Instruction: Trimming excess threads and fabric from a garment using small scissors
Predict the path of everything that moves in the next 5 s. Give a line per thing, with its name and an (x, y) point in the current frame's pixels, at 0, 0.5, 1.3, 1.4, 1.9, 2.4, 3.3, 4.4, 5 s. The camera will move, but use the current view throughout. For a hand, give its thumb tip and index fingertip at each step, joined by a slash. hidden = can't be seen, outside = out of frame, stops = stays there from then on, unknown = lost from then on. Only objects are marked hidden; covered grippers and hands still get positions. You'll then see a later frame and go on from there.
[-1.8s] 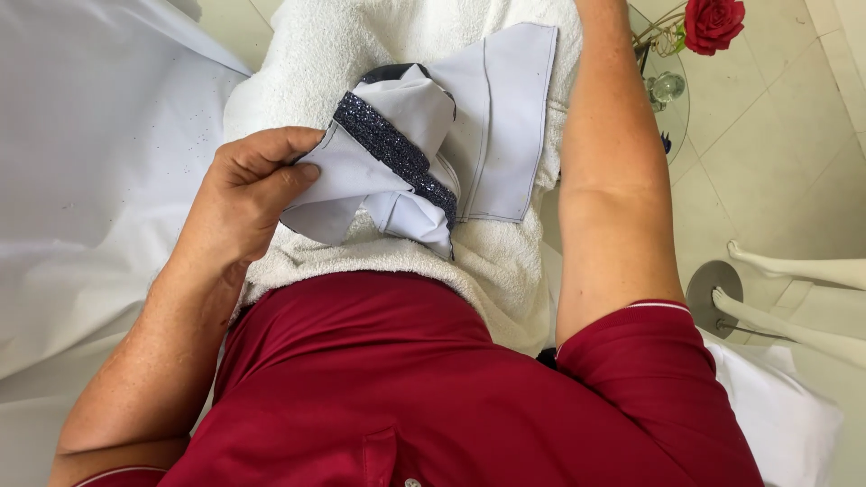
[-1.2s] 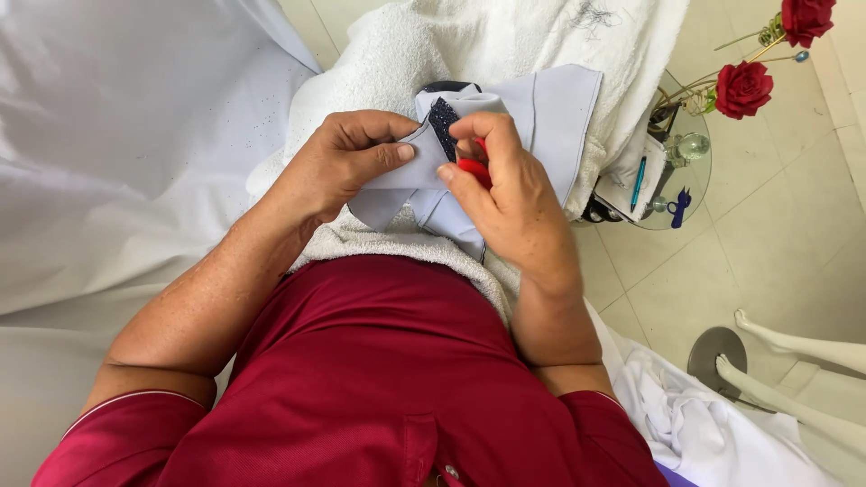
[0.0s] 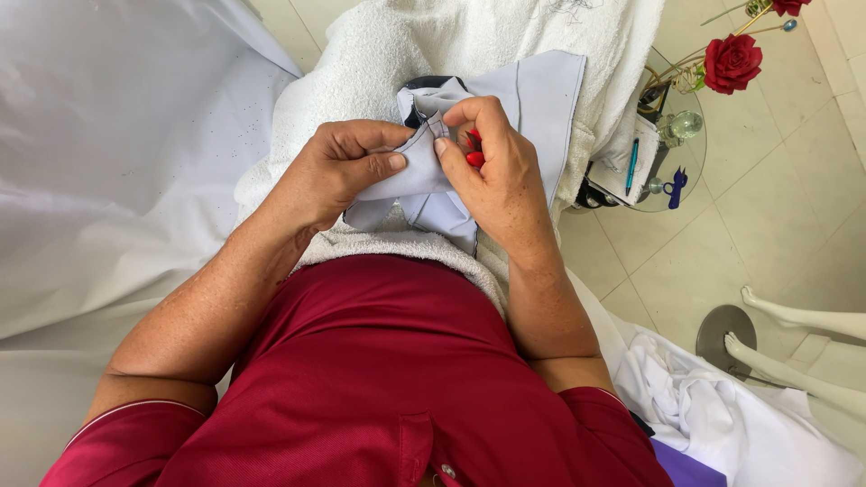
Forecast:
small red thread scissors: (475, 154) (474, 195) (445, 168) (443, 169) stops
left hand: (409, 168)/(423, 140) (413, 168)/(430, 140) (420, 168)/(433, 149) stops
right hand: (446, 142)/(449, 123) (440, 198)/(448, 157) (432, 169)/(431, 120) stops

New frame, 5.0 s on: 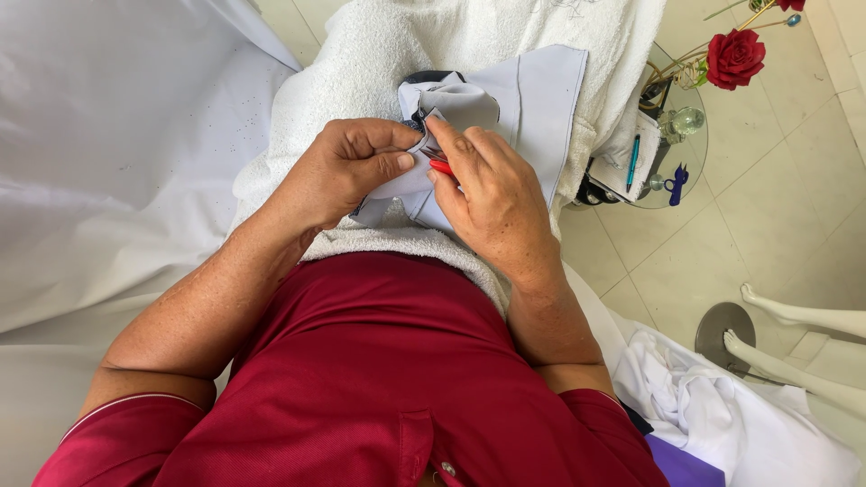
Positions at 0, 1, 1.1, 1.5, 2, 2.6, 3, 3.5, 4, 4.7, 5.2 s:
small red thread scissors: (440, 164) (453, 161) (451, 160) (451, 160) (448, 161) (450, 161) (447, 162) (460, 164) (451, 162) stops

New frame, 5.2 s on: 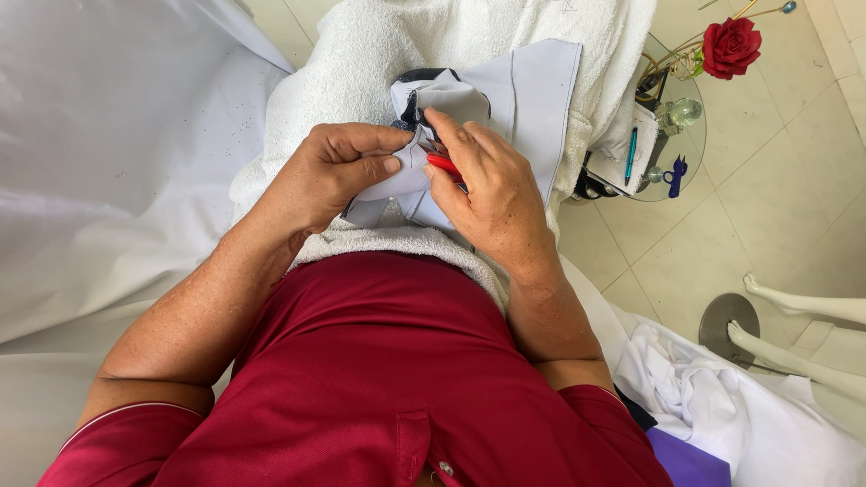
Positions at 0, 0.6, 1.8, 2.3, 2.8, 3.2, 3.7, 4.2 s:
light gray garment with dark sparkly trim: (447, 131) (446, 131) (446, 129) (443, 126) (464, 147) (475, 143) (448, 141) (451, 135)
small red thread scissors: (440, 160) (438, 160) (443, 182) (454, 178) (552, 95) (624, 34) (468, 172) (465, 164)
left hand: (398, 165)/(413, 140) (399, 167)/(414, 142) (407, 157)/(423, 134) (398, 150)/(412, 132) (389, 144)/(401, 118) (409, 161)/(411, 125) (420, 167)/(413, 145) (412, 156)/(415, 153)
right hand: (428, 161)/(423, 110) (426, 160)/(421, 108) (417, 149)/(424, 148) (433, 155)/(427, 166) (598, 19)/(612, 50) (571, 56)/(579, 56) (438, 150)/(435, 153) (443, 142)/(430, 136)

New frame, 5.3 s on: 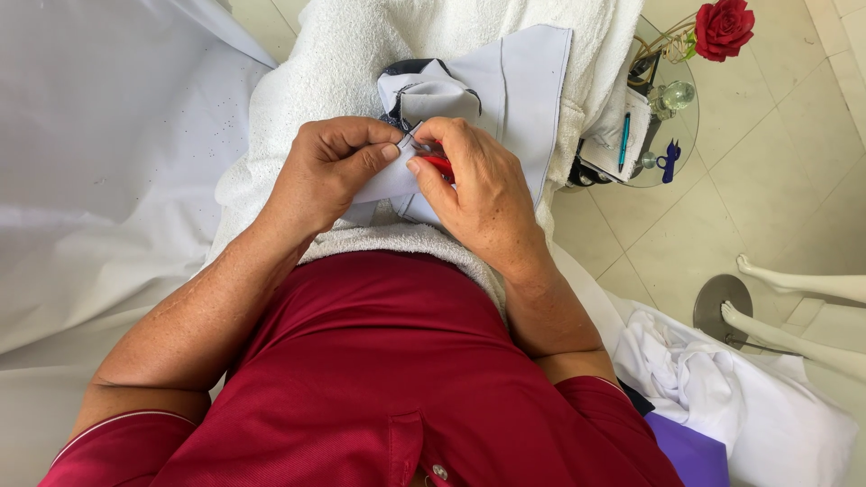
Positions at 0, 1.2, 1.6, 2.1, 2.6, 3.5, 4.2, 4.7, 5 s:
small red thread scissors: (437, 160) (433, 163) (432, 164) (431, 163) (433, 164) (446, 162) (430, 180) stops
left hand: (397, 146)/(407, 146) (396, 146)/(408, 152) (397, 147)/(407, 153) (395, 148)/(408, 152) (394, 147)/(406, 153) (391, 148)/(402, 154) (393, 146)/(393, 165) (393, 146)/(394, 168) (395, 148)/(395, 173)
right hand: (416, 155)/(421, 134) (412, 161)/(417, 142) (412, 163)/(415, 141) (411, 162)/(416, 143) (409, 161)/(416, 143) (416, 156)/(420, 135) (407, 173)/(403, 153) (415, 176)/(410, 154) (420, 175)/(412, 156)

